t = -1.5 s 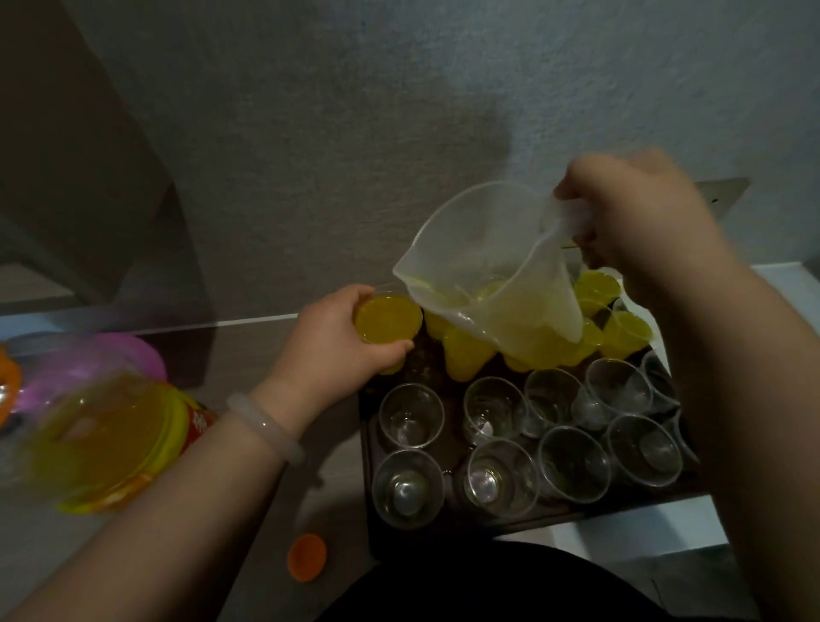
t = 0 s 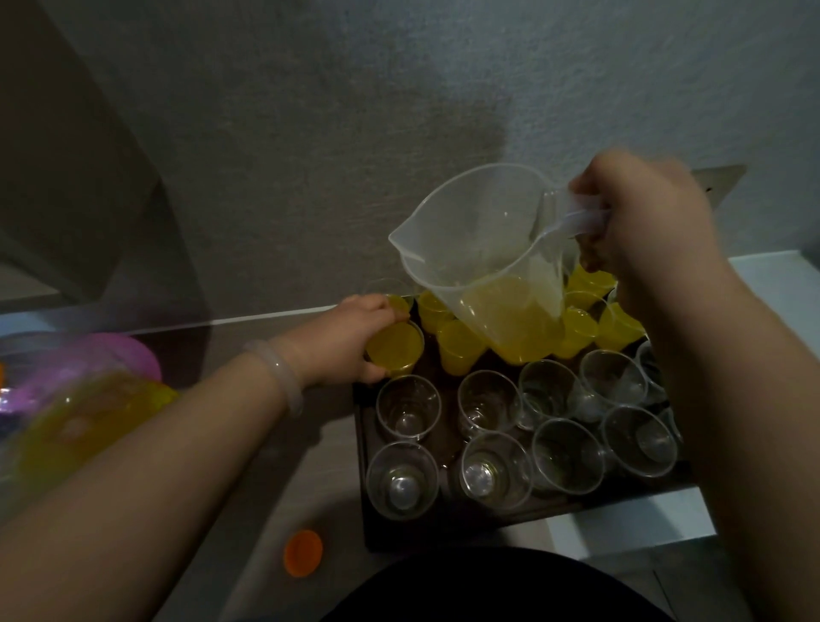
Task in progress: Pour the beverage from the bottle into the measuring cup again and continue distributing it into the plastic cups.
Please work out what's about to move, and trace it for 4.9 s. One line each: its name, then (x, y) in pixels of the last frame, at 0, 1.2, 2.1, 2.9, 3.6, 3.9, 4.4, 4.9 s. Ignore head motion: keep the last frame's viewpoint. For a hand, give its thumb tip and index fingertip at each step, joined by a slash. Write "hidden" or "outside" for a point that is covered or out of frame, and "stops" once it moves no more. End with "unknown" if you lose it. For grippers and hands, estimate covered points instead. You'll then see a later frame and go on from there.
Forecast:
translucent measuring jug: (493, 260) (493, 262) (501, 269) (505, 276) (513, 284) (525, 292) (518, 278) (505, 271)
clear plastic cup: (395, 348) (395, 350) (398, 375) stops
clear plastic cup: (409, 408) (409, 408) (409, 408) (405, 409) (400, 341) (399, 329) (405, 323) (402, 322)
left hand: (391, 372)/(413, 307) (386, 370)/(415, 312) (386, 406)/(438, 351) (399, 426)/(441, 361) (422, 378)/(412, 299) (415, 354)/(407, 278) (426, 351)/(413, 279) (424, 348)/(412, 278)
right hand: (573, 187)/(563, 216) (568, 189)/(564, 220) (580, 185)/(589, 220) (592, 208)/(580, 233) (591, 207)/(585, 224) (542, 186)/(581, 227) (489, 166)/(555, 190) (462, 166)/(531, 180)

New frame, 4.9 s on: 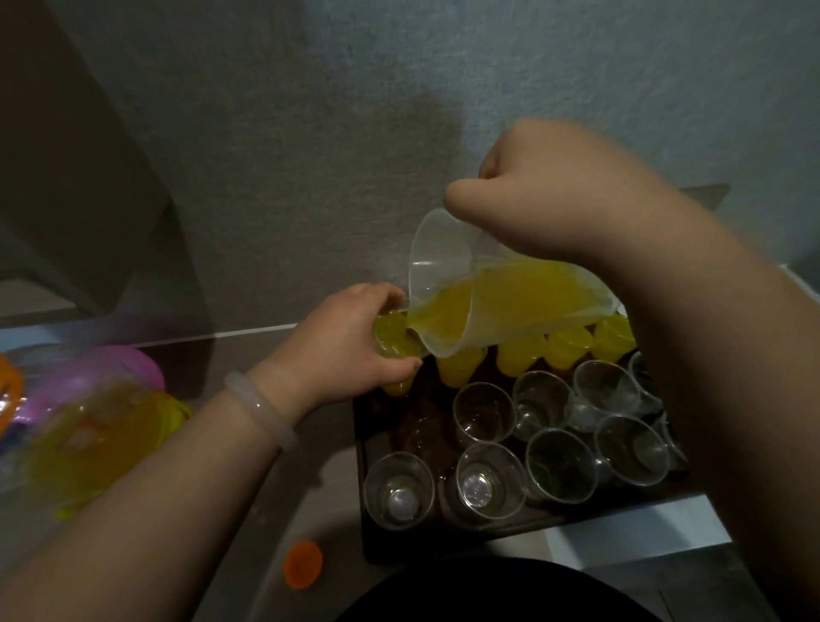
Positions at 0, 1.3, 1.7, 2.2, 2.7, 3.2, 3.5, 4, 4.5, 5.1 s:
translucent measuring jug: (497, 285) (490, 282) (497, 283) (503, 289) (511, 296) (506, 281) (511, 275) (512, 290) (505, 298) (502, 315)
clear plastic cup: (401, 333) (393, 331) (393, 333) (395, 337) (394, 343) (398, 363) (403, 379) (406, 398) (406, 422) (399, 417)
left hand: (422, 359)/(411, 292) (413, 358)/(402, 289) (410, 362)/(400, 293) (415, 365)/(402, 295) (416, 371)/(400, 299) (427, 398)/(404, 326) (420, 407)/(415, 316) (411, 431)/(431, 351) (405, 446)/(442, 378) (391, 437)/(430, 378)
right hand: (456, 189)/(520, 201) (441, 185)/(506, 198) (448, 183)/(514, 191) (451, 183)/(523, 193) (474, 186)/(546, 203) (573, 195)/(581, 224) (587, 202)/(579, 226) (582, 210)/(588, 245) (570, 227)/(569, 248) (554, 229)/(551, 260)

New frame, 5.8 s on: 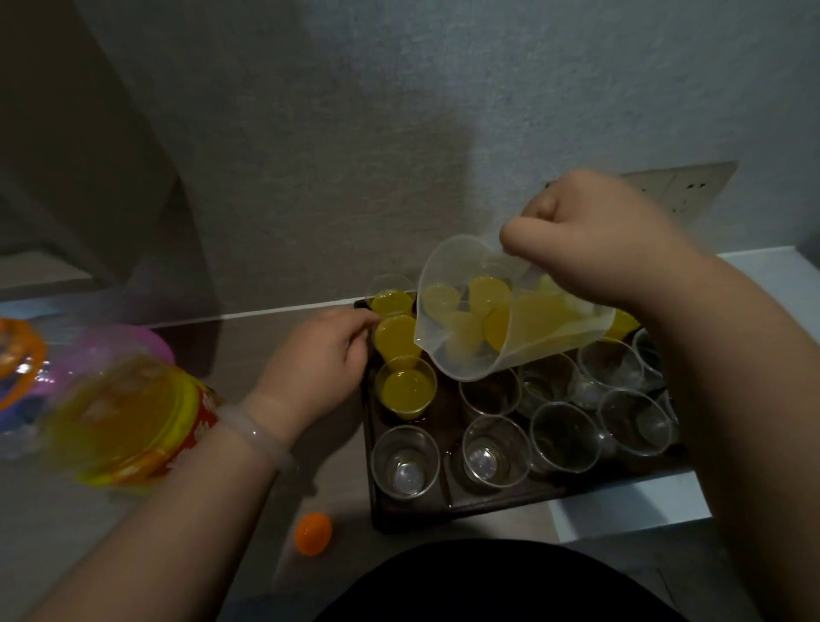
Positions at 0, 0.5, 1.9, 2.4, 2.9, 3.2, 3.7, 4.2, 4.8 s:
translucent measuring jug: (506, 312) (483, 327) (480, 294) (524, 227) (565, 222) (559, 225) (565, 223) (535, 223) (543, 234)
clear plastic cup: (491, 391) (491, 391) (491, 391) (491, 391) (491, 391) (491, 386) (486, 366) (433, 288) (424, 296)
left hand: (367, 332)/(383, 314) (363, 346)/(386, 356) (340, 317)/(363, 319) (449, 387)/(460, 337) (477, 407)/(513, 341) (483, 404)/(519, 341) (485, 388)/(503, 312) (452, 313)/(436, 235) (451, 320)/(431, 245)
right hand: (499, 233)/(550, 259) (456, 257)/(516, 279) (502, 222)/(547, 249) (609, 175)/(606, 215) (664, 171)/(655, 211) (652, 177)/(641, 214) (666, 173)/(657, 208) (622, 166)/(629, 191) (516, 140)/(579, 153)

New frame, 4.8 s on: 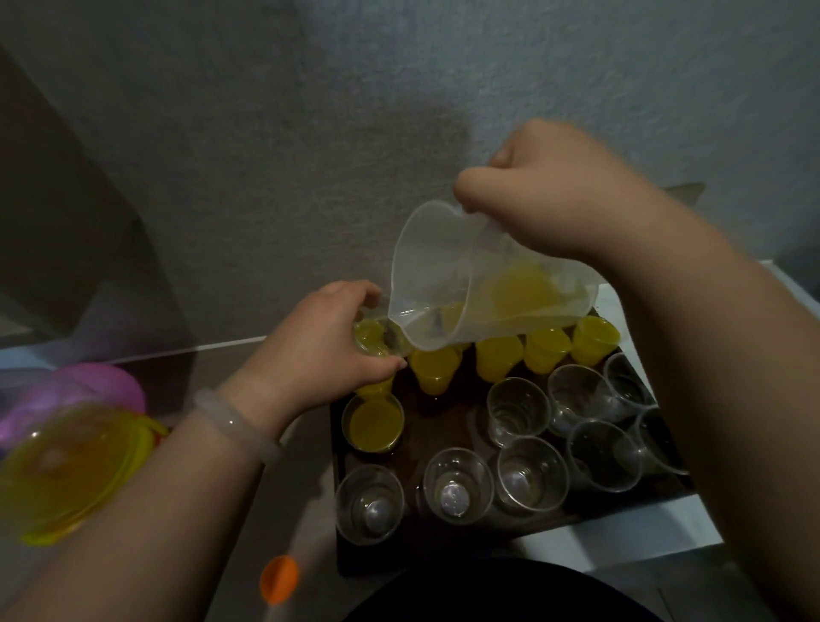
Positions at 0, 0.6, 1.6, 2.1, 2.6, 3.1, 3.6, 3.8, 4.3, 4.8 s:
translucent measuring jug: (484, 280) (470, 285) (458, 288) (456, 292) (459, 296) (471, 298) (512, 272) (510, 237) (531, 221) (524, 239)
clear plastic cup: (382, 333) (386, 333) (389, 335) (390, 339) (394, 338) (394, 339) (390, 342) (411, 353) (450, 371) (454, 390)
left hand: (408, 359)/(389, 281) (411, 357)/(392, 286) (413, 359)/(393, 290) (415, 361)/(394, 291) (417, 364)/(398, 294) (421, 363)/(399, 293) (417, 362)/(390, 295) (436, 375)/(407, 307) (466, 403)/(455, 335) (465, 418)/(476, 338)
right hand: (453, 187)/(512, 201) (417, 192)/(483, 204) (390, 198)/(458, 205) (389, 201)/(461, 211) (392, 201)/(462, 210) (401, 202)/(472, 217) (541, 161)/(558, 199) (608, 134)/(621, 168) (645, 144)/(648, 179) (624, 180)/(620, 210)

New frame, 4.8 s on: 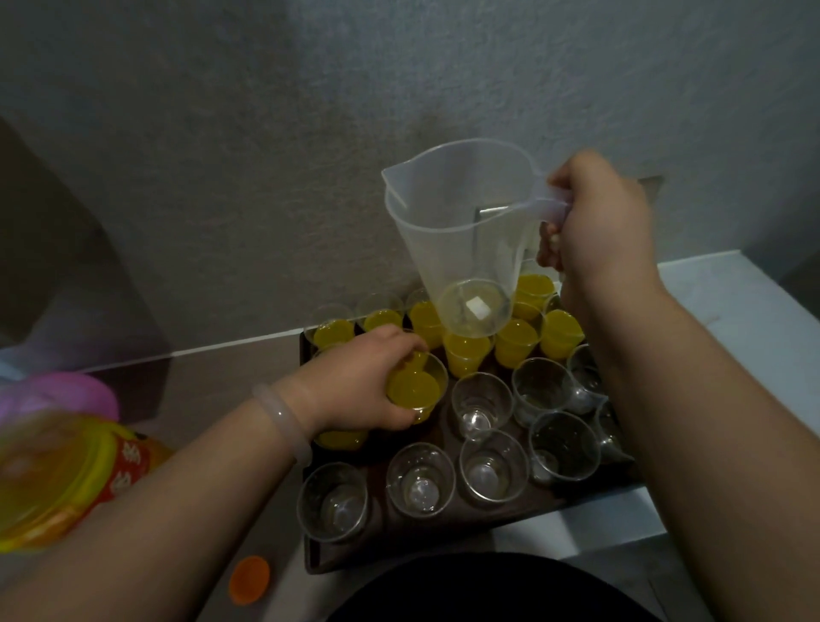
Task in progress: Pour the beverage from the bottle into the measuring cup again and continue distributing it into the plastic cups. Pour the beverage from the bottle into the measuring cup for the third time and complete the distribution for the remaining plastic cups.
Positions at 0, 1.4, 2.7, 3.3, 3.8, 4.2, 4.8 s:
translucent measuring jug: (464, 235) (430, 247) (236, 279) (177, 354) (169, 407) (182, 416) (174, 429)
clear plastic cup: (415, 386) (415, 405) (404, 416) stops
left hand: (423, 413)/(436, 335) (410, 423)/(443, 354) (249, 392)/(250, 382) (172, 489)/(190, 470) (121, 548)/(151, 519) (135, 536)/(160, 518) (107, 568)/(131, 533)
right hand: (553, 174)/(550, 203) (514, 202)/(505, 238) (317, 251)/(286, 291) (239, 337)/(195, 376) (215, 424)/(163, 460) (213, 446)/(174, 473) (194, 464)/(171, 503)

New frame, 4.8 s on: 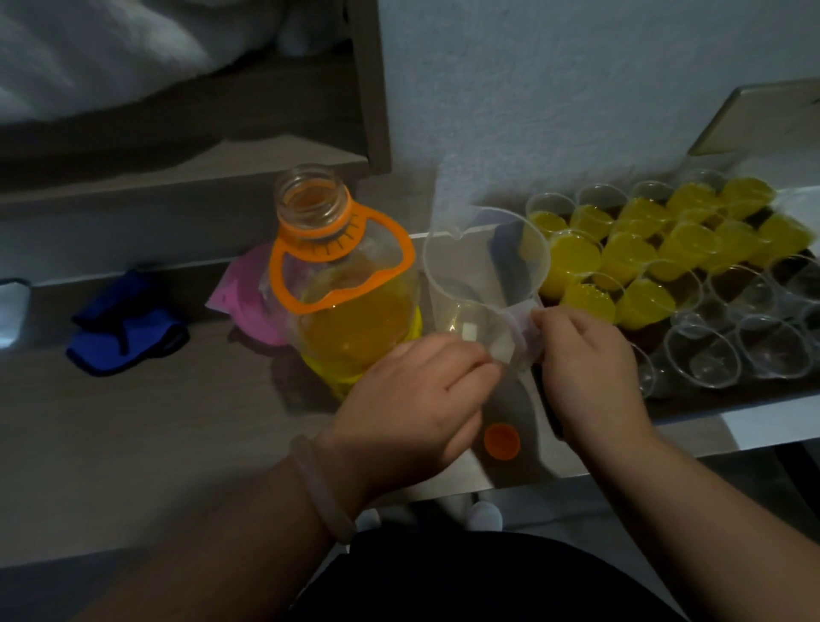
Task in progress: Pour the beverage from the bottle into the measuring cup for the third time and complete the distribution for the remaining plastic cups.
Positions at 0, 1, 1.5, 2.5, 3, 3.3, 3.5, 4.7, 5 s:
translucent measuring jug: (483, 285) (506, 250) stops
large juice bottle with orange handle: (348, 301) (359, 310) (383, 298) (375, 300) (364, 307) (355, 302) (380, 299) (380, 296) (356, 294)
left hand: (477, 395)/(489, 367) (329, 391)/(263, 274) (385, 368)/(317, 279) (394, 392)/(269, 288) (372, 386)/(311, 289) unknown
right hand: (542, 309)/(528, 343) (357, 316)/(401, 247) (409, 335)/(470, 277) (438, 322)/(502, 260) (341, 324)/(342, 298) (348, 320)/(347, 301) (355, 314)/(352, 297) (391, 291)/(391, 272) (394, 285)/(392, 255)

